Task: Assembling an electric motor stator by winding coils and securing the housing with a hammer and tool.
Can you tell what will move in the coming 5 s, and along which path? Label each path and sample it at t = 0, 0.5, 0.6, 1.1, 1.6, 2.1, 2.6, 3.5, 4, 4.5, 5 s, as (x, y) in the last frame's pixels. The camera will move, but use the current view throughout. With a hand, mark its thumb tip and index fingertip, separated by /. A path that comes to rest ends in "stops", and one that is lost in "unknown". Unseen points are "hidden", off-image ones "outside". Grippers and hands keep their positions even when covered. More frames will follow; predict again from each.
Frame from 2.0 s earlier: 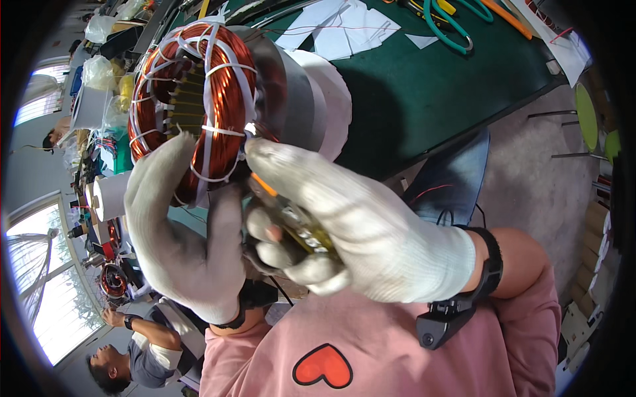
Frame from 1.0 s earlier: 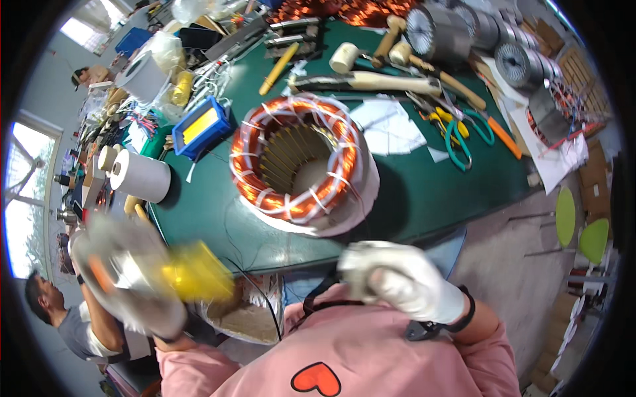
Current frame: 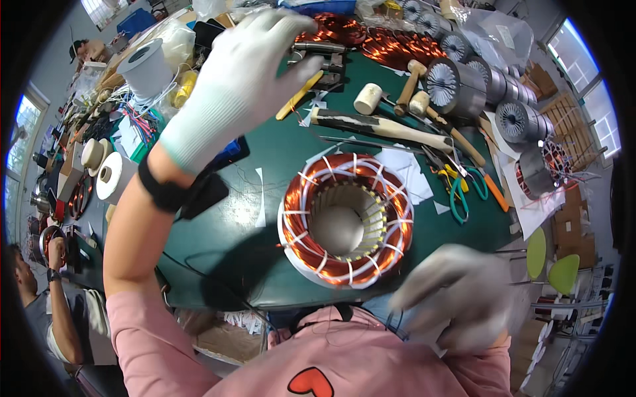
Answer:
yellow lighter with orange top: (218, 114) (235, 76) stops
pile of white insulation papers: (405, 173) (405, 173) (405, 173) (405, 173) (405, 173) (398, 178) (387, 141) (416, 167) stops
left hand: (304, 55)/(303, 19) (298, 332)/(288, 294) (286, 311)/(271, 263) (364, 99)/(388, 102) (469, 184)/(455, 178) (474, 123)/(447, 139) (452, 305)/(445, 207) (175, 111)/(190, 75) (225, 284)/(203, 261) (297, 262)/(311, 221) (331, 272)/(326, 225)
right hand: (445, 340)/(412, 315) (316, 335)/(319, 303) (360, 326)/(369, 278) (397, 151)/(368, 149) unknown

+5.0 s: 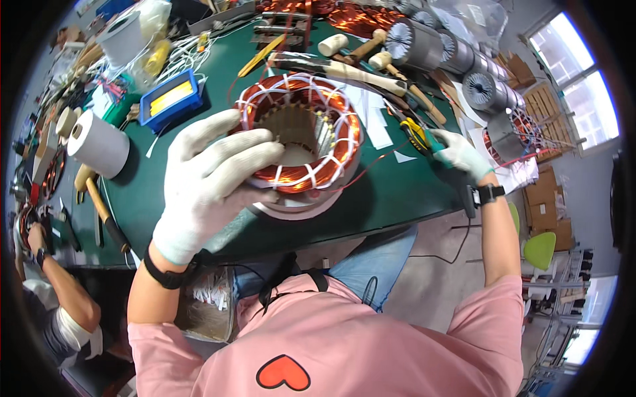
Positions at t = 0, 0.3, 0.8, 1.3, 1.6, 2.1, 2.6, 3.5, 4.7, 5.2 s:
steel motor stator with copper windings: (298, 139) (298, 141) (299, 138) (299, 140) (298, 136) (287, 137) (263, 160) (139, 170) (131, 170) (131, 170)
green-handled scissors: (431, 141) (451, 228) (382, 219) (369, 234) (358, 243) (443, 154) stops
left hand: (275, 198)/(267, 145) (273, 198)/(274, 151) (269, 207)/(249, 142) (279, 215)/(255, 147) (276, 208)/(253, 147) (289, 207)/(295, 177) (292, 210)/(272, 200) (114, 202)/(102, 174) (222, 267)/(215, 241) (224, 232)/(223, 203)
right hand: (435, 156)/(431, 128) (446, 261)/(417, 213) (376, 238)/(358, 224) (356, 250)/(350, 235) (350, 264)/(340, 246) (403, 181)/(402, 154) (327, 203)/(327, 169) (507, 324)/(491, 336) outside (294, 268)/(272, 264)

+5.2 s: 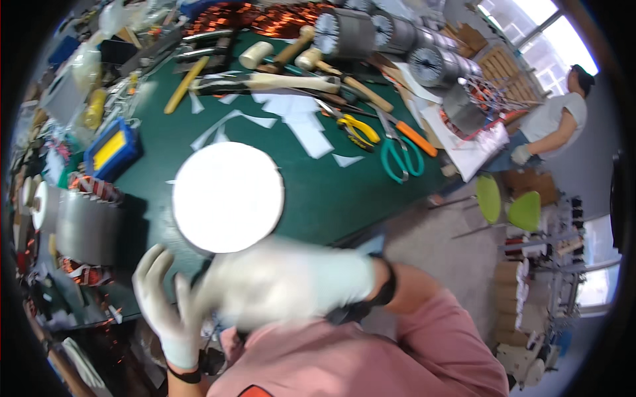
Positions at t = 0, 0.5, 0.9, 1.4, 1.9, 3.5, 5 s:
steel motor stator with copper windings: (88, 228) (88, 228) (88, 228) (88, 228) (88, 228) (88, 228) (142, 206)
round white turntable: (228, 197) (241, 204) (323, 161) (383, 160) (381, 167) (216, 100) (156, 69)
long curved white paper scrap: (214, 128) (214, 128) (214, 128) (250, 163) (253, 190) hidden hidden
small white paper scrap: (196, 103) (196, 103) (195, 101) (215, 132) hidden hidden hidden
left hand: (173, 280)/(164, 253) (203, 247)/(187, 221) (211, 126)/(198, 108) (230, 182)/(232, 156) (230, 153)/(224, 127) (118, 394)/(104, 379) (198, 270)/(177, 255)
right hand: (230, 316)/(212, 312) (269, 170)/(263, 191) (350, 183)/(348, 170) (404, 195)/(411, 177) (393, 203)/(413, 183) (256, 87)/(248, 93) (232, 254)/(215, 224)

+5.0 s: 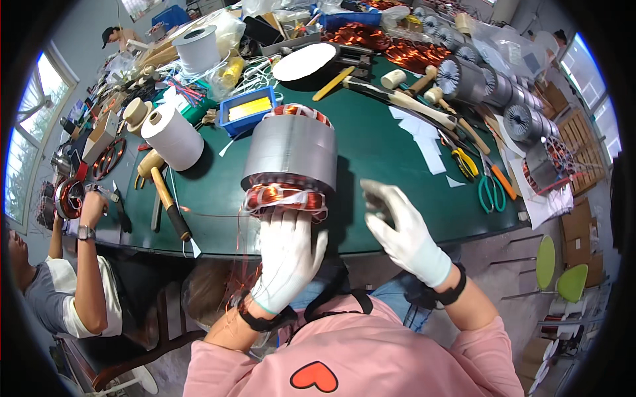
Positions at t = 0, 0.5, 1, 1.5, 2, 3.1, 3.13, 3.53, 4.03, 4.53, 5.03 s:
steel motor stator with copper windings: (291, 161) (377, 169) (413, 174) stops
mallet with black-taped wooden handle: (454, 114) (454, 114) (454, 114) (454, 114) (457, 106) (472, 94) (472, 94) (472, 94) (452, 109) (501, 146) (519, 303)
dark flat bar with taped grip: hidden hidden hidden hidden hidden (435, 111) (437, 111) (387, 98) (213, 215) (382, 293) (404, 258)
left hand: (320, 232)/(307, 212) (343, 229)/(326, 196) (310, 327)/(310, 299) (216, 188)/(225, 188) (275, 206)/(280, 209) (303, 200)/(315, 193) (306, 189)/(320, 177) (341, 111)/(352, 99) (227, 246)/(229, 237) (361, 327)/(356, 318) (407, 275)/(415, 280)
right hand: (372, 220)/(364, 193) (386, 230)/(417, 178) (486, 210)/(490, 197) (478, 141)/(477, 136) (475, 137)/(474, 132) (448, 126)/(450, 118) (452, 124)/(454, 114) (470, 102)/(456, 93) (470, 117)/(467, 112) (496, 177)/(483, 169) (502, 316)/(496, 308)

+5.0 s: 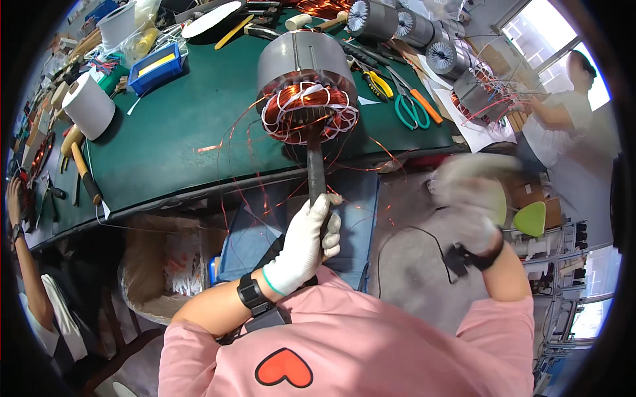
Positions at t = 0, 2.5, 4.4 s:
mallet with black-taped wooden handle: (472, 189) (305, 181) (539, 144)
dark flat bar with taped grip: (316, 177) (230, 198) (255, 189)
left hand: (322, 194)/(336, 203) (229, 220)/(254, 239) (252, 196)/(267, 206)
right hand: (455, 215)/(443, 208) (345, 211)/(347, 196) (537, 139)/(520, 116)

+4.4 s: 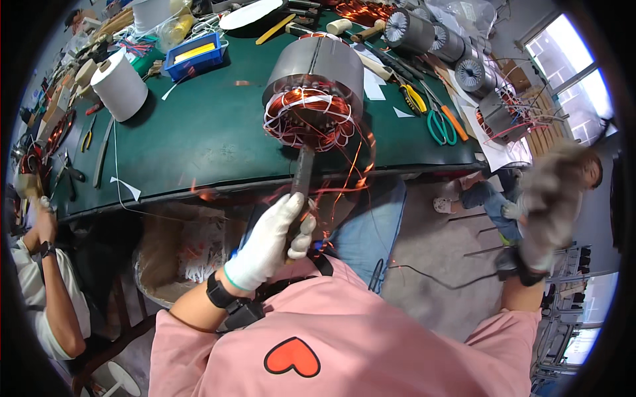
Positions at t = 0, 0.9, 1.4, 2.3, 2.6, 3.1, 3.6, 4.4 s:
steel motor stator with copper windings: (315, 89) (315, 89) (315, 89) (315, 89) (218, 106) (339, 96) (356, 87) (356, 87)
mallet with black-taped wooden handle: (556, 184) (584, 199) (316, 137) (321, 14) (282, 24) (377, 37) (514, 96) (493, 136)
dark flat bar with taped grip: (301, 189) (277, 165) (261, 178) (185, 105) (229, 70) (331, 78) (337, 260) (357, 170)
left hand: (299, 195)/(310, 205) (280, 188)/(296, 188) (260, 191)/(280, 194) (235, 122)/(235, 128) (264, 80)/(265, 84) (410, 114)/(404, 105) (334, 267)/(334, 256) (365, 184)/(372, 188)
right hand: (555, 179)/(545, 156) (596, 196)/(583, 197) (366, 187)/(375, 177) (298, 38)/(286, 40) (271, 39)/(259, 56) (368, 41)/(352, 45) (471, 112)/(453, 114) (501, 202)/(495, 198)

